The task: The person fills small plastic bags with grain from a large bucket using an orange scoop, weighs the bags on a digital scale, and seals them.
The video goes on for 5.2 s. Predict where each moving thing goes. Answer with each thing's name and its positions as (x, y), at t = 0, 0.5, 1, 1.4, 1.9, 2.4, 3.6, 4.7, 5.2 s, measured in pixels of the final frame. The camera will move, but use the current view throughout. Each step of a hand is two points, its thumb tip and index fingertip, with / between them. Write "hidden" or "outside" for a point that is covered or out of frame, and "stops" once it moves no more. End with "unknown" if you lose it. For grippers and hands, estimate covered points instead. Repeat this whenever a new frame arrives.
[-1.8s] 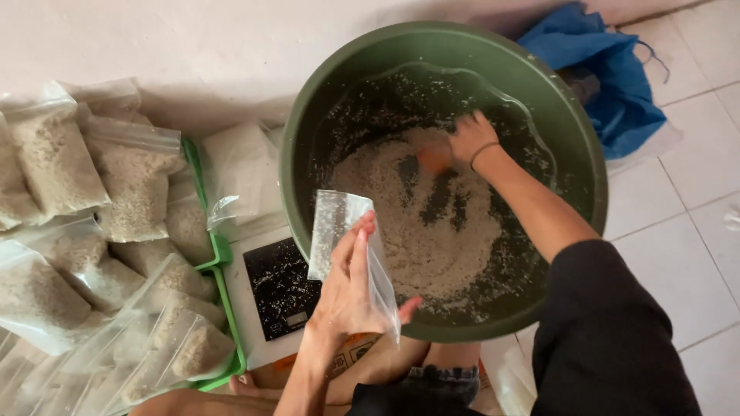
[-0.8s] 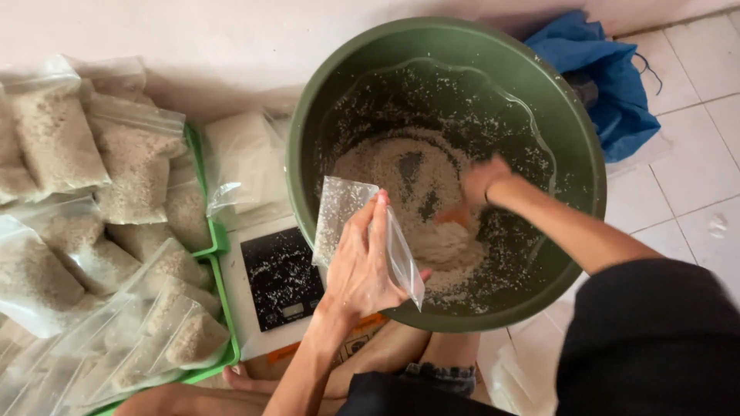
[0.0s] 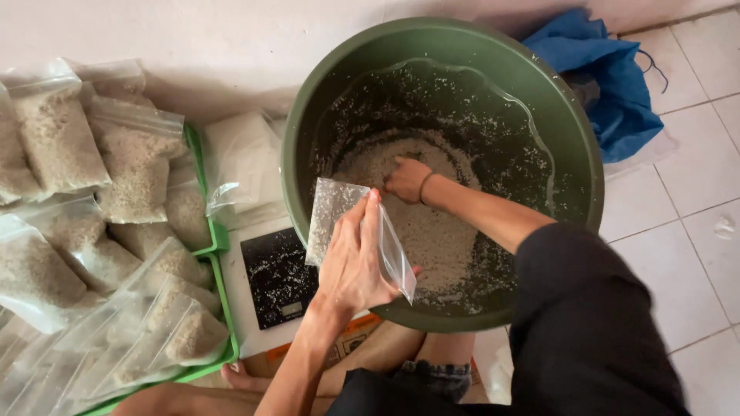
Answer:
orange plastic scoop: (376, 150) (418, 130) (422, 139) (425, 146) (396, 193) (419, 135) (433, 128) (434, 153) (441, 210)
left hand: (421, 271)/(372, 193) (421, 273)/(375, 192) (418, 275)/(371, 195) (416, 273)/(372, 193) (415, 274)/(372, 196) (416, 269)/(376, 193) (413, 275)/(376, 189) (412, 276)/(378, 191) (410, 309)/(387, 224)
right hand: (397, 187)/(402, 192) (448, 139)/(451, 141) (421, 209)/(424, 207) (457, 145)/(461, 150) (420, 186)/(424, 189) (445, 136)/(447, 141) (453, 139)/(457, 138) (450, 163)/(455, 154) (454, 220)/(458, 205)

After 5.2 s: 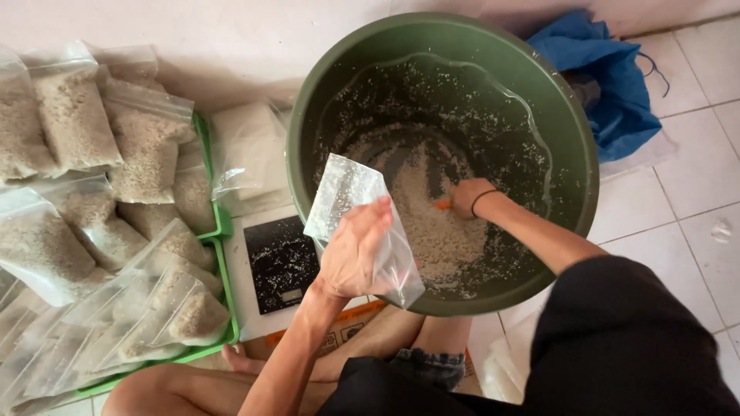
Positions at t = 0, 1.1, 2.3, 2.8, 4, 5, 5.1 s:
clear plastic zip bag: (363, 225) (358, 220) (345, 206) stops
orange plastic scoop: (443, 205) (412, 187) (391, 205) (375, 146) (348, 164) (402, 155) (383, 150)
left hand: (409, 291)/(389, 208) (402, 236)/(337, 181) (397, 219)/(321, 168) (392, 213)/(318, 164) (391, 212)/(315, 166) (394, 218)/(321, 163) (394, 218)/(320, 162)
right hand: (455, 214)/(459, 200) (418, 199)/(432, 187) (404, 212)/(400, 205) (391, 149)/(395, 147) (370, 158)/(372, 160) (426, 155)/(427, 158) (407, 155)/(411, 159)

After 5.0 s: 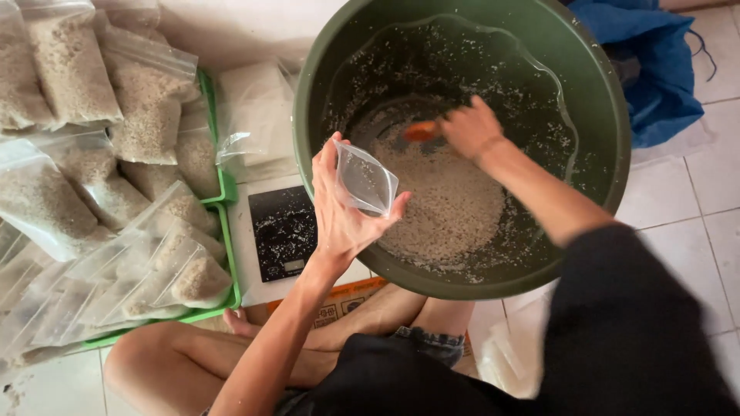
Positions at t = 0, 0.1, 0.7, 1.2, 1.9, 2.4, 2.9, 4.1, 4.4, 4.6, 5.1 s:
clear plastic zip bag: (363, 180) (360, 179) (372, 186) (383, 183) (387, 183) (390, 185) (393, 183) (403, 197) (404, 205) (410, 207) (416, 206)
orange plastic scoop: (421, 131) (400, 124) (425, 211) (389, 128) (461, 203) (476, 143) (452, 206) (444, 206) (460, 210) (463, 209) (497, 195)
left hand: (411, 198)/(335, 134) (410, 197)/(334, 133) (422, 211)/(347, 127) (419, 220)/(378, 136) (423, 211)/(364, 127) (427, 211)/(367, 129) (426, 218)/(373, 132) (435, 250)/(394, 146) (442, 261)/(393, 148) (441, 265)/(402, 156) (438, 262)/(403, 160)
right hand: (447, 132)/(447, 135) (426, 132)/(430, 136) (453, 194)/(449, 194) (413, 132)/(417, 136) (492, 192)/(488, 189) (486, 136)/(494, 141) (491, 196)/(486, 197) (474, 213)/(474, 212) (494, 214)/(485, 215) (503, 219)/(490, 218) (547, 224)/(527, 207)

